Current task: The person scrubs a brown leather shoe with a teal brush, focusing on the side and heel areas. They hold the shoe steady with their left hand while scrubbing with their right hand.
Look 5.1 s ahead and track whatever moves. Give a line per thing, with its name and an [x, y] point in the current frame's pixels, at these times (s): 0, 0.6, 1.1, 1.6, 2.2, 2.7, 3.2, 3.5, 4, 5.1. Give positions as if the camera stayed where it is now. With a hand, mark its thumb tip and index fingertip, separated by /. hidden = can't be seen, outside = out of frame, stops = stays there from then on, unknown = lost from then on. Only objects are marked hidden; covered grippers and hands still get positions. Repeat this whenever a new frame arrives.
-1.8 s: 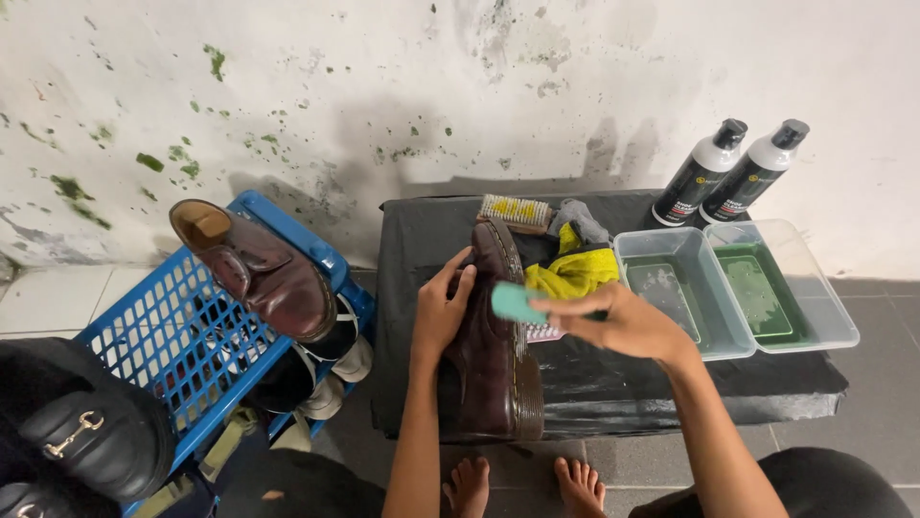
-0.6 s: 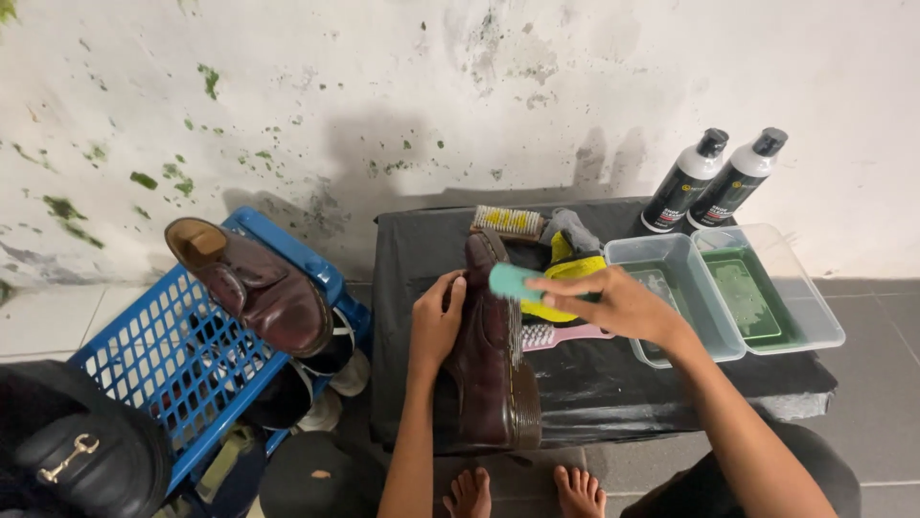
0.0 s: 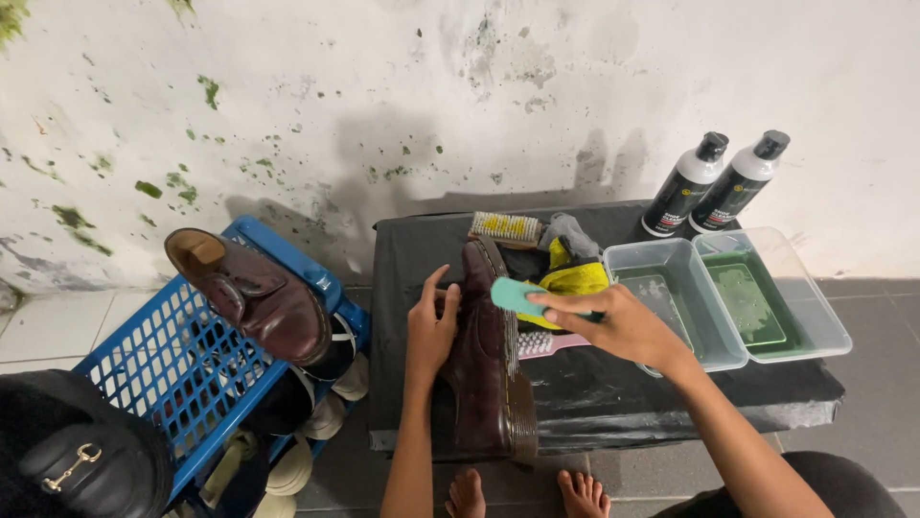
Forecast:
teal scrub brush: [535, 301] [530, 306] [529, 316] [528, 299] [531, 321] [525, 308] [534, 284] [538, 275] [530, 311] [529, 278]
left hand: [455, 285]/[448, 269] [456, 286]/[457, 275] [461, 283]/[462, 265] [463, 283]/[462, 268] [464, 282]/[461, 270] [459, 286]/[463, 269] [456, 290]/[463, 270] [454, 293]/[463, 270] [457, 288]/[463, 269] [457, 284]/[468, 276]
right hand: [550, 324]/[529, 312] [551, 324]/[529, 308] [549, 326]/[530, 318] [549, 322]/[531, 312] [552, 331]/[532, 323] [545, 326]/[523, 310] [553, 306]/[534, 291] [559, 302]/[534, 282] [560, 326]/[529, 312] [547, 295]/[520, 274]

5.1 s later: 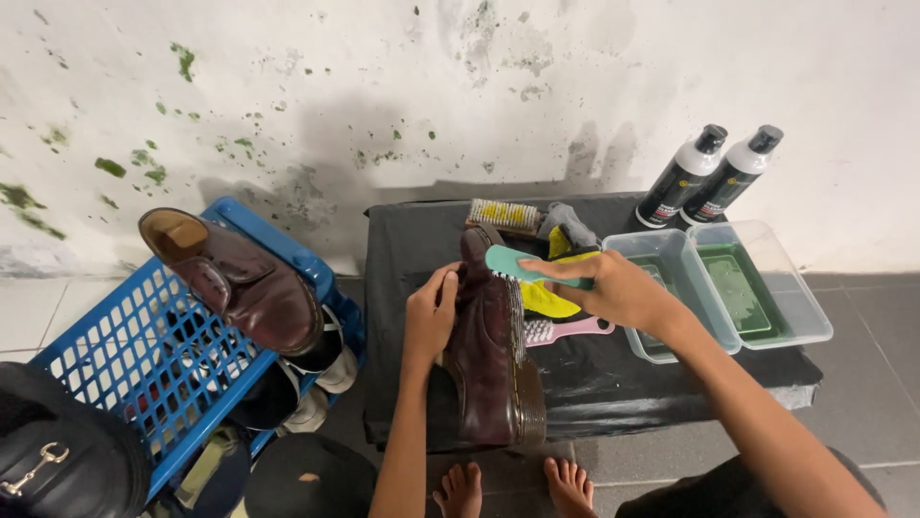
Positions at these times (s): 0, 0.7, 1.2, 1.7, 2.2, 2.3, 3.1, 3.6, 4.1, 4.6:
teal scrub brush: [529, 268] [531, 264] [530, 293] [526, 267] [531, 295] [534, 278] [533, 289] [542, 257] [547, 285] [536, 259]
right hand: [548, 285]/[519, 264] [557, 279]/[525, 264] [561, 303]/[531, 292] [561, 281]/[530, 272] [566, 312]/[535, 297] [558, 296]/[529, 279] [562, 309]/[529, 291] [566, 282]/[536, 259] [571, 304]/[538, 287] [556, 288]/[533, 261]

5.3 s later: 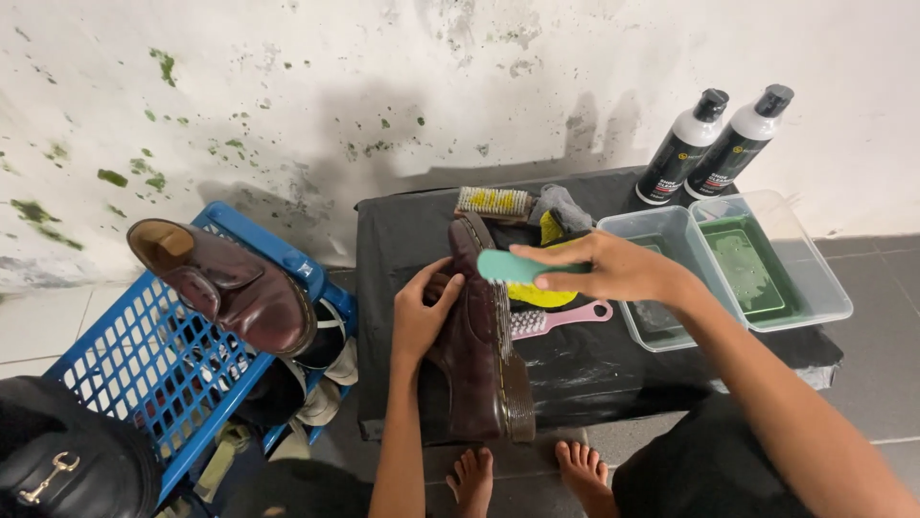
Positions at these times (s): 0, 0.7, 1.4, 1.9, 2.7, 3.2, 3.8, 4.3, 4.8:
teal scrub brush: [522, 268] [519, 278] [517, 274] [517, 255] [525, 243] [522, 266] [521, 259] [511, 247] [523, 274]
right hand: [542, 283]/[517, 256] [536, 290]/[510, 262] [533, 285]/[511, 262] [535, 269]/[513, 241] [538, 256]/[519, 228] [545, 278]/[516, 253] [540, 273]/[512, 243] [534, 256]/[509, 230] [547, 275]/[518, 258]

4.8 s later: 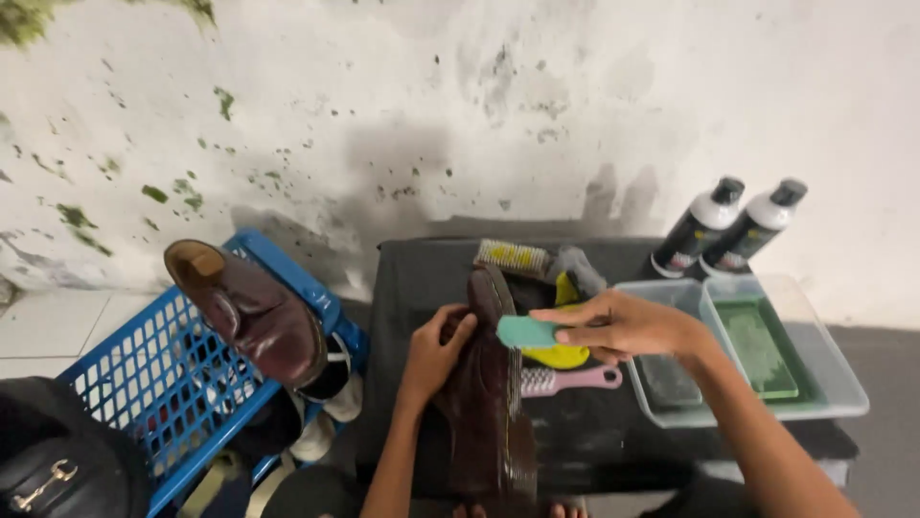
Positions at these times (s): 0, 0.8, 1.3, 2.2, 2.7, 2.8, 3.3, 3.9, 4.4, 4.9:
teal scrub brush: [540, 334] [537, 314] [544, 308] [545, 307] [537, 317] [538, 302] [542, 310] [543, 304] [549, 327] [545, 315]
left hand: [472, 317]/[467, 312] [472, 311]/[467, 308] [504, 335]/[461, 319] [511, 357]/[466, 307] [505, 350]/[474, 311] [502, 349]/[472, 312] [508, 344]/[475, 317] [505, 333]/[470, 314] [485, 323]/[468, 308] [461, 311]/[459, 297]
right hand: [564, 338]/[537, 318] [555, 323]/[532, 297] [563, 321]/[539, 291] [563, 317]/[540, 288] [557, 323]/[533, 303] [558, 312]/[534, 289] [562, 316]/[537, 296] [566, 309]/[537, 290] [562, 330]/[544, 319] [564, 318]/[568, 340]

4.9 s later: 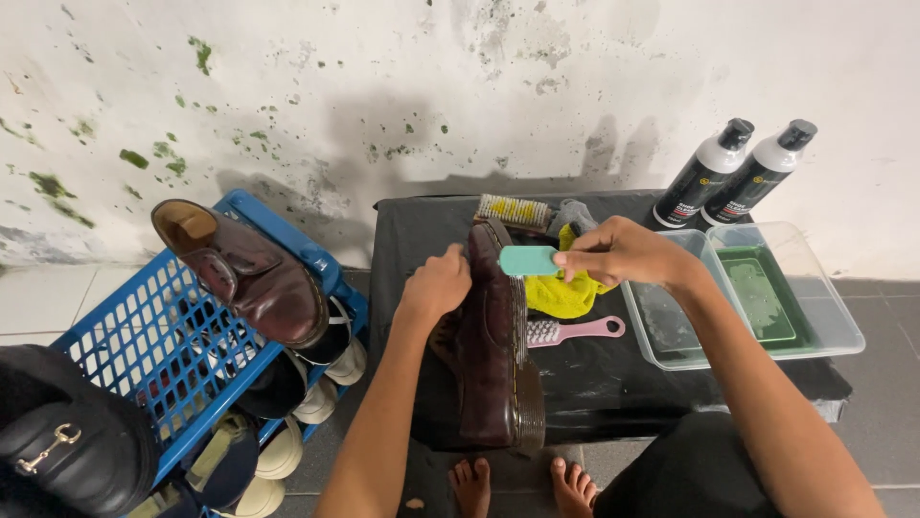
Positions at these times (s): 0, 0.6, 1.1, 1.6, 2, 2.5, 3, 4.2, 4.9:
left hand: [457, 263]/[454, 250] [467, 280]/[459, 276] [465, 289]/[460, 281] [460, 283]/[446, 280] [463, 286]/[438, 294] [465, 272]/[445, 285] [513, 319]/[462, 289] [516, 353]/[465, 282] [503, 348]/[463, 262]
right hand: [563, 262]/[566, 286] [563, 260]/[586, 289] [562, 270]/[584, 300] [559, 267]/[568, 295] [557, 256]/[559, 282] [556, 259]/[573, 297] [555, 257]/[558, 284] [552, 258]/[577, 291] [549, 255]/[573, 287]

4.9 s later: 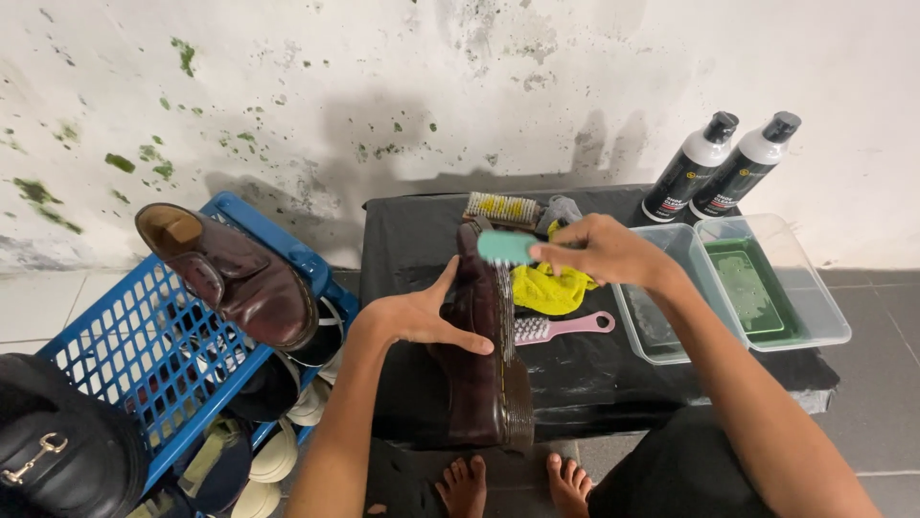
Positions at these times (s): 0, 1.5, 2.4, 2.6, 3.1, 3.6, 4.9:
brown leather shoe: [482, 338] [486, 333] [489, 330] [490, 329] [491, 329] [473, 327] [460, 334]
teal scrub brush: [522, 249] [528, 305] [529, 252] [523, 252] [520, 254] [541, 207] [477, 258]
left hand: [492, 345]/[451, 261] [492, 343]/[453, 268] [513, 371]/[443, 309] [525, 370]/[437, 311] [556, 369]/[439, 279] [513, 369]/[419, 268] [503, 334]/[498, 321]
right hand: [535, 251]/[560, 282] [550, 302]/[579, 321] [549, 259]/[564, 285] [542, 259]/[559, 289] [538, 262]/[555, 293] [557, 216]/[557, 248] [493, 261]/[505, 272]

